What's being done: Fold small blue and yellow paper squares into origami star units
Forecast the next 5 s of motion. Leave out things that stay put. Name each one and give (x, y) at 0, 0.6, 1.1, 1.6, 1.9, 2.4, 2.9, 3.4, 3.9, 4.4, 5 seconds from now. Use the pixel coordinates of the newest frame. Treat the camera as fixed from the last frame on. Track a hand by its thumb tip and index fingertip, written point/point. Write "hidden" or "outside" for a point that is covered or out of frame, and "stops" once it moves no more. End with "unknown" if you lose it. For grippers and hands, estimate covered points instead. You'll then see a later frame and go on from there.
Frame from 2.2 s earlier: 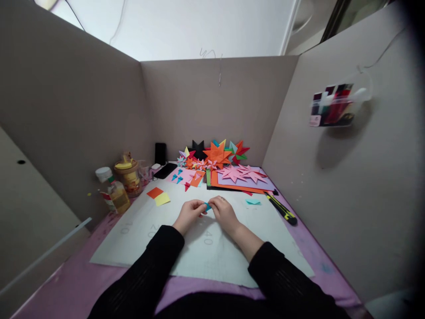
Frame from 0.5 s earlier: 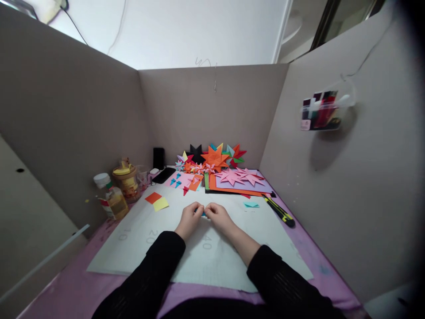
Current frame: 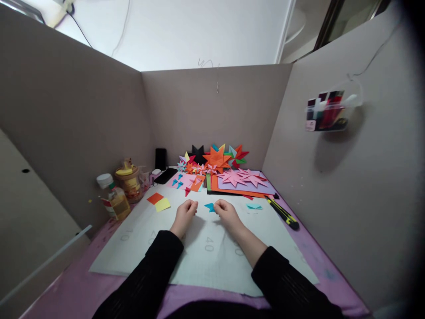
blue origami star unit: (210, 207) (209, 216) (209, 217) (209, 217) (209, 215) (208, 217) (206, 219) (207, 213) (208, 216) (203, 212) (202, 210)
left hand: (198, 203)/(197, 211) (202, 207)/(204, 211) (205, 209)/(206, 209) (204, 207)/(205, 211) (202, 205)/(202, 209) (203, 207)/(203, 212) (203, 210)/(203, 214) (206, 211)/(206, 215) (207, 215)/(206, 221) (209, 213)/(205, 215) (206, 211)/(203, 208)
right hand: (214, 206)/(216, 211) (208, 210)/(211, 215) (209, 211)/(211, 216) (209, 212)/(211, 216) (209, 210)/(211, 215) (209, 212)/(211, 217) (210, 216)/(210, 220) (211, 212)/(212, 216) (210, 209)/(210, 211) stops

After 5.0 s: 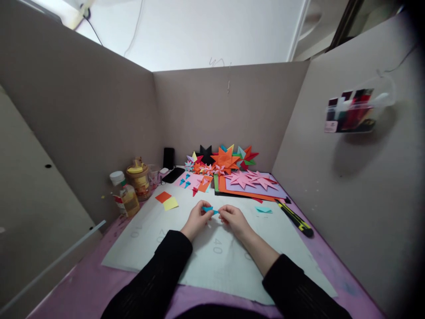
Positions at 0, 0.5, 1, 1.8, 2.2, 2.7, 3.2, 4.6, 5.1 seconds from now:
blue origami star unit: (210, 210) (213, 211) (216, 210) (216, 210) (216, 210) (216, 211) (212, 210) (210, 202) (194, 175)
left hand: (214, 211)/(211, 208) (212, 212)/(211, 211) (212, 214)/(213, 214) (211, 213)/(213, 215) (211, 213)/(213, 215) (212, 213)/(213, 215) (215, 211)/(213, 208) (204, 203)/(201, 200) unknown
right hand: (220, 212)/(220, 213) (219, 211)/(219, 213) (219, 211)/(220, 213) (220, 211)/(219, 213) (220, 211)/(221, 212) (221, 211)/(221, 212) (220, 211)/(221, 211) (211, 196)/(213, 201) (198, 173)/(198, 175)

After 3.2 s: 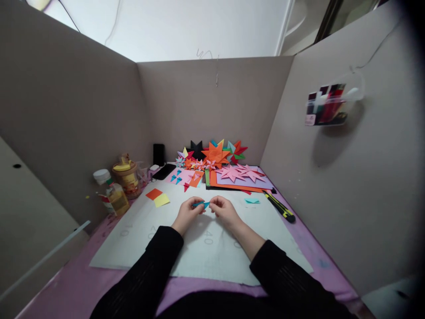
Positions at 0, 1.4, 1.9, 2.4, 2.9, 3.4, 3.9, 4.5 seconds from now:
blue origami star unit: (203, 205) (200, 195) (185, 171) (182, 176) stops
left hand: (205, 205)/(203, 202) (194, 198)/(192, 196) unknown
right hand: (210, 205)/(211, 205) (201, 191)/(204, 196) (189, 169)/(189, 171) (193, 164)/(195, 167) (201, 174)/(201, 175) (204, 167)/(199, 167) (186, 213)/(180, 216) (189, 224)/(184, 228)

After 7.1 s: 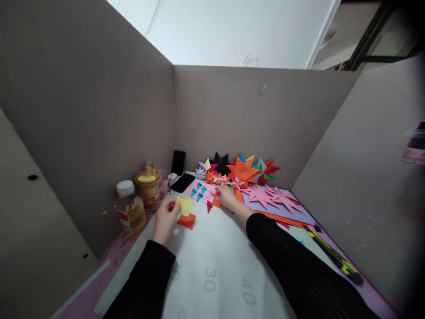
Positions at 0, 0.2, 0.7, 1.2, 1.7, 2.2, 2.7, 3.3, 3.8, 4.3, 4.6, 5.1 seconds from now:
yellow paper square: (185, 206) (184, 207) (202, 210) (245, 233) (239, 232) (243, 238) (243, 237) (233, 233) (235, 234) (235, 234) (244, 230) (234, 238)
yellow paper square: hidden hidden hidden hidden hidden hidden hidden hidden hidden hidden (228, 226) (196, 221)
left hand: (182, 204)/(179, 203) (181, 204)/(179, 203) (199, 216)/(195, 208) (241, 235)/(234, 232) (237, 235)/(229, 231) (241, 242)/(234, 235) (234, 240)/(234, 232) (222, 235)/(224, 229) (227, 237)/(227, 227) (229, 237)/(229, 228) (215, 228)/(215, 219) (233, 234)/(229, 226)
right hand: (220, 197)/(215, 192) (215, 202)/(208, 198) (222, 212)/(213, 196) (258, 235)/(257, 226) (253, 237)/(253, 233) (254, 234)/(256, 240) (253, 232)/(253, 240) (253, 231)/(253, 237) (246, 235)/(249, 232) (245, 236)/(247, 238) (252, 231)/(255, 236) (247, 240)/(245, 238)

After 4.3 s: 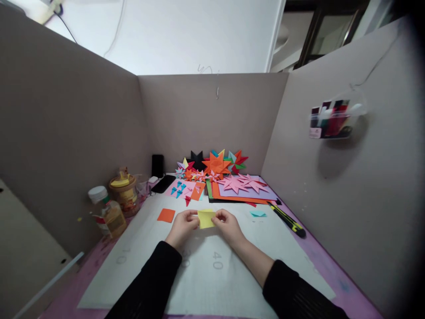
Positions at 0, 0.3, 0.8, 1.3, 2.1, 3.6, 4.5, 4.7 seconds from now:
yellow paper square: hidden (197, 212) (169, 214) stops
left hand: (200, 222)/(201, 215) (188, 217)/(189, 210) (203, 218)/(201, 213) (206, 219)/(206, 220) (208, 220)/(205, 224) (209, 220)/(204, 226) (208, 221)/(205, 224) (207, 219)/(205, 220)
right hand: (213, 218)/(216, 219) (218, 213)/(222, 217) (214, 221)/(213, 219) (213, 217)/(214, 219) (215, 216)/(216, 217) (214, 216)/(218, 220) (215, 216)/(219, 210) (219, 212)/(224, 209)

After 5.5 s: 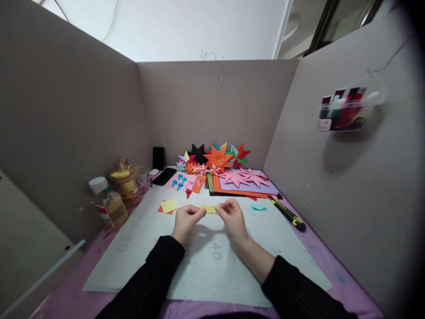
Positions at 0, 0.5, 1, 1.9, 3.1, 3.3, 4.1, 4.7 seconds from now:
left hand: (205, 210)/(201, 216) (204, 211)/(199, 217) (204, 210)/(196, 211) (208, 210)/(201, 209) (204, 211)/(195, 206) (202, 211)/(197, 206) (204, 217)/(203, 209) (201, 224)/(207, 223)
right hand: (218, 207)/(225, 206) (218, 208)/(224, 208) (219, 208)/(224, 208) (213, 206)/(214, 211) (224, 199)/(226, 203) (219, 205)/(220, 204) (218, 210)/(215, 202) (214, 223)/(210, 227)

